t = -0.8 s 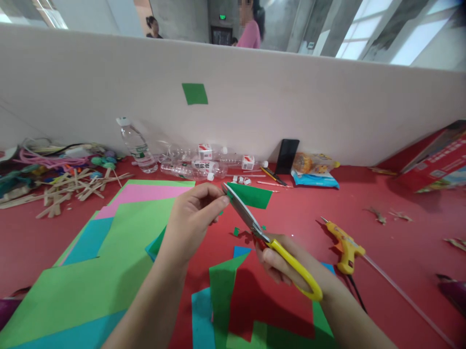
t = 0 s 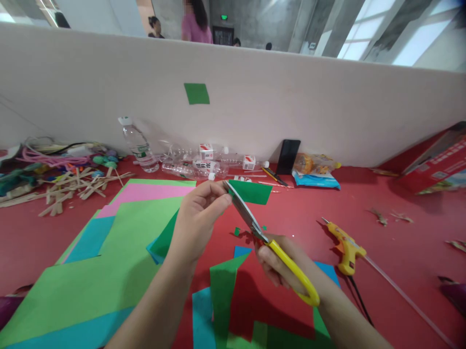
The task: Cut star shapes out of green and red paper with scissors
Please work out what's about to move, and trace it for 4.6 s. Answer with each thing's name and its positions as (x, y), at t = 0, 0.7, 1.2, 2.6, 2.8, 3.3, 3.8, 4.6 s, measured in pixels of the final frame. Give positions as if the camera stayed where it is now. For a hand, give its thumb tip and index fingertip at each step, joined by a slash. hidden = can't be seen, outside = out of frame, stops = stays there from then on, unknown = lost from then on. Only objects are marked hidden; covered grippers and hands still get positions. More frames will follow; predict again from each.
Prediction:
yellow-handled scissors: (265, 239) (263, 241) (263, 240) hidden (305, 212) (293, 218) (271, 240) (270, 241)
small dark green paper piece: (250, 192) (250, 191) (249, 195) (271, 248) (273, 248) (262, 227) (240, 205) (249, 209)
left hand: (230, 195)/(225, 203) (232, 193)/(225, 202) (231, 194)/(225, 202) (270, 235)/(268, 242) (276, 230)/(270, 238) (262, 212)/(257, 218) (230, 194)/(230, 202) (236, 199)/(237, 208)

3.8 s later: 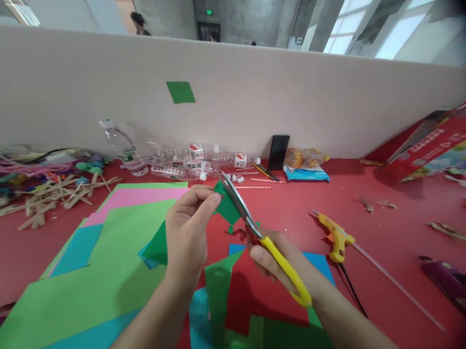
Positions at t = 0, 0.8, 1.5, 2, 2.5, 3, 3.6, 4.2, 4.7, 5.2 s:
yellow-handled scissors: (260, 237) (259, 238) (260, 241) (255, 243) stops
small dark green paper piece: (228, 205) (236, 208) (226, 216) (227, 214) (230, 214) (228, 215) stops
left hand: (217, 194)/(217, 202) (224, 198)/(224, 208) (218, 201)/(217, 208) (217, 197)/(218, 208) (219, 198)/(220, 211) stops
right hand: (248, 246)/(259, 258) (248, 246)/(259, 259) (253, 262)/(262, 265) (241, 258)/(255, 263) (241, 252)/(254, 265) (238, 252)/(254, 262) (241, 251)/(254, 267) stops

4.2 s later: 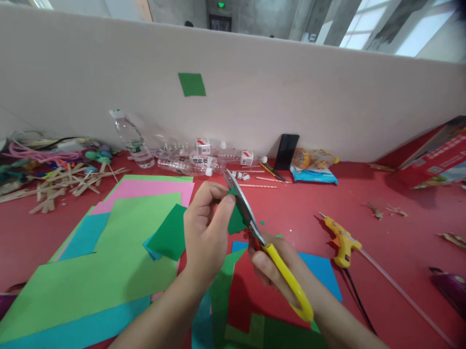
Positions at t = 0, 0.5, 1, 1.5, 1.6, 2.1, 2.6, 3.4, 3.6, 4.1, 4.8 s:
yellow-handled scissors: (263, 242) (264, 244) (265, 245) (280, 224) (287, 213) (304, 197) (301, 198) (293, 202) (300, 202) (267, 230) (269, 233)
small dark green paper piece: (237, 214) (237, 215) (236, 214) (239, 209) (242, 211) (273, 207) (271, 208) (258, 226) (258, 223) (221, 186) (229, 195)
notched green paper scraps: hidden hidden hidden hidden hidden hidden (247, 231) (227, 243) stops
left hand: (228, 195)/(229, 209) (227, 195)/(229, 210) (226, 196)/(229, 208) (234, 193)/(231, 202) (242, 197)/(238, 205) (246, 216)/(244, 222) (243, 224)/(243, 227) (262, 225)/(256, 229) (268, 225)/(261, 228) (229, 188)/(223, 194) (237, 199)/(230, 205)
right hand: (251, 251)/(263, 265) (250, 249)/(262, 265) (250, 251)/(261, 265) (259, 225)/(264, 245) (259, 218)/(267, 236) (279, 206)/(285, 210) (278, 207)/(284, 212) (267, 213)/(273, 219) (270, 211)/(275, 218) (252, 250)/(269, 246) (261, 248)/(270, 255)

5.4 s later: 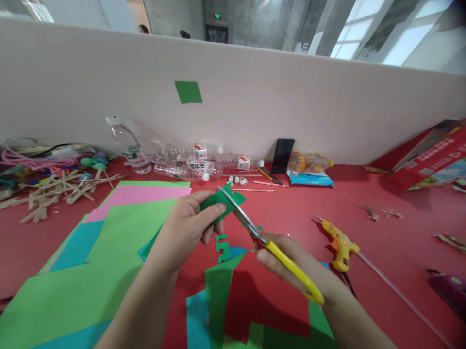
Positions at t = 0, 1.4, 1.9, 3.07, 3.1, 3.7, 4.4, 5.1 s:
small dark green paper piece: (221, 203) (220, 204) (220, 204) (232, 204) (233, 204) (231, 202) (229, 203) (214, 196)
left hand: (228, 205)/(225, 211) (228, 205)/(226, 208) (228, 206)/(227, 207) (230, 202)/(224, 218) (230, 202)/(223, 217) (227, 198)/(222, 212) (226, 197)/(221, 212) (218, 198)/(211, 199)
right hand: (253, 251)/(270, 263) (253, 249)/(270, 261) (253, 250)/(271, 261) (266, 252)/(274, 261) (266, 252)/(273, 261) (258, 247)/(268, 266) (256, 248)/(269, 266) (254, 245)/(272, 259)

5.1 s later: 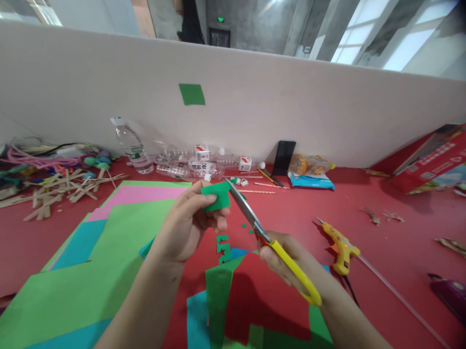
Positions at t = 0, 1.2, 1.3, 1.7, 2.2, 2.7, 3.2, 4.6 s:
left hand: (221, 198)/(213, 199) (227, 195)/(226, 204) (227, 195)/(226, 205) (228, 196)/(226, 205) (228, 195)/(227, 205) (228, 196)/(227, 206) (220, 193)/(217, 197) (229, 195)/(227, 205)
right hand: (255, 246)/(273, 260) (255, 253)/(262, 268) (255, 254)/(261, 269) (256, 251)/(263, 269) (256, 250)/(267, 267) (255, 250)/(269, 268) (261, 253)/(271, 269) (260, 252)/(271, 271)

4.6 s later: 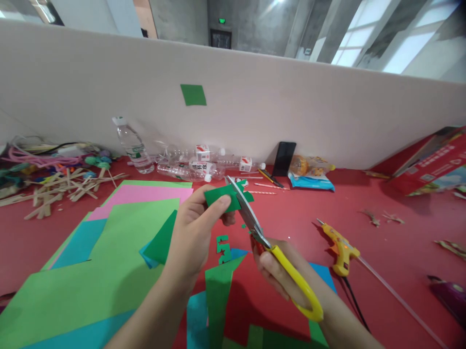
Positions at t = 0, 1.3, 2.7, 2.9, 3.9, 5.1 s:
small dark green paper piece: (223, 199) (214, 179) (220, 181) (221, 182) (220, 183) (212, 187)
left hand: (230, 195)/(228, 205) (222, 189)/(219, 201) (219, 193)/(218, 199) (220, 196)/(219, 203) (218, 197)/(217, 203) (222, 199)/(221, 207)

